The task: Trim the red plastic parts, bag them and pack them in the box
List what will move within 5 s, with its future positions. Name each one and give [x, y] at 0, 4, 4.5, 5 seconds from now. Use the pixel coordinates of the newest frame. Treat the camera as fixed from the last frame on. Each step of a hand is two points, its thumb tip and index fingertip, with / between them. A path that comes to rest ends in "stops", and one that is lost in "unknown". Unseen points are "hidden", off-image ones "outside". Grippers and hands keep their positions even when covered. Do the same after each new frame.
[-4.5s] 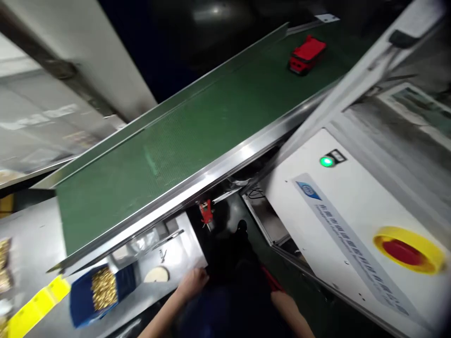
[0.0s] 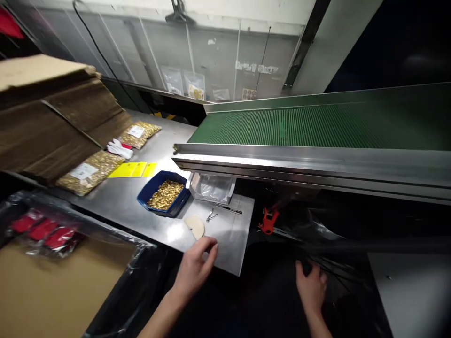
red plastic housing with black trim: hidden [198, 318] [187, 331] outside
right hand: [299, 260]/[308, 259] [229, 305]/[201, 311] [215, 329]/outside outside

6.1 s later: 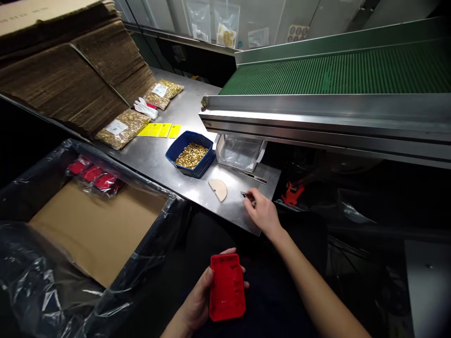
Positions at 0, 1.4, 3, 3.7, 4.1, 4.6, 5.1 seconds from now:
red plastic housing with black trim: [227, 286] [232, 274] [240, 284] [241, 294] [250, 320] [250, 321] [253, 323]
metal nail clipper: [248, 196] [365, 285] [242, 265] [251, 264] [258, 294] [252, 294] [289, 267]
left hand: [211, 267]/[233, 251] [220, 253]/[237, 244] [243, 282]/[248, 251] [233, 260]/[251, 259] [246, 329]/[272, 296] [251, 325]/[273, 308] [246, 330]/[269, 292]
right hand: [248, 200]/[246, 196] [350, 273]/[350, 282] [247, 276]/[240, 264] [258, 276]/[251, 263] [266, 311]/[253, 290] [266, 307]/[250, 290] [288, 279]/[286, 266]

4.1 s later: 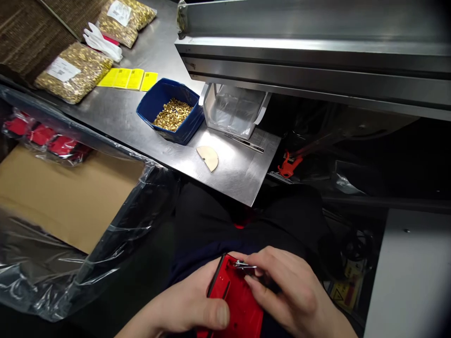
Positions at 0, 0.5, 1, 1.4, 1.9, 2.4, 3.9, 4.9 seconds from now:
red plastic housing with black trim: [235, 300] [235, 301] [238, 299] [236, 293] [223, 281] [223, 270] [221, 258] [218, 268]
metal nail clipper: [245, 267] [236, 267] [279, 239] [265, 213] [245, 214] [228, 257] [269, 269] [253, 305]
left hand: [229, 320]/[260, 270] [235, 314]/[261, 282] [229, 316]/[256, 262] [215, 306]/[251, 253] [215, 307]/[224, 231] [235, 324]/[232, 229] [213, 236]/[223, 232] [204, 242]/[220, 229]
right hand: [253, 284]/[240, 266] [253, 280]/[237, 265] [279, 252]/[277, 239] [263, 224]/[267, 208] [245, 220]/[244, 216] [230, 268]/[227, 262] [243, 273]/[251, 273] [232, 296]/[228, 298]

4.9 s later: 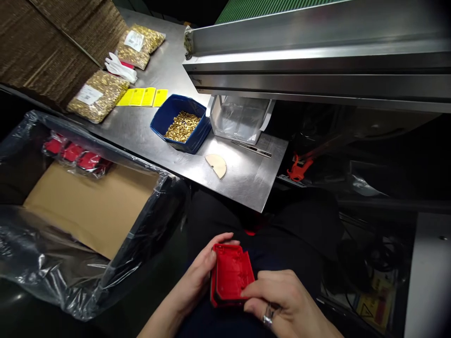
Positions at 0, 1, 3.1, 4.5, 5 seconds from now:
red plastic housing with black trim: [232, 275] [246, 301] [257, 308] [260, 318] [259, 314]
metal nail clipper: [268, 315] [296, 286] [248, 174] stops
left hand: [216, 249]/[231, 235] outside/[260, 285] outside/[270, 296] outside/[271, 298] outside/[272, 287]
right hand: [247, 305]/[243, 307] [282, 301]/[274, 297] [266, 243]/[247, 265] [269, 253]/[258, 284] [273, 249]/[269, 280]

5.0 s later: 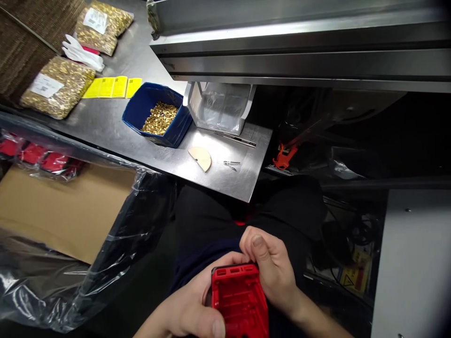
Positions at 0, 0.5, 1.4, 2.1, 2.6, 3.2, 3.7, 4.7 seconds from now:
right hand: [253, 237]/[251, 267] [255, 237]/[249, 265] [256, 233]/[257, 261] [256, 243]/[243, 268] [276, 240]/[258, 259] [251, 256]/[260, 272] [248, 236]/[237, 232] [254, 262]/[256, 273]

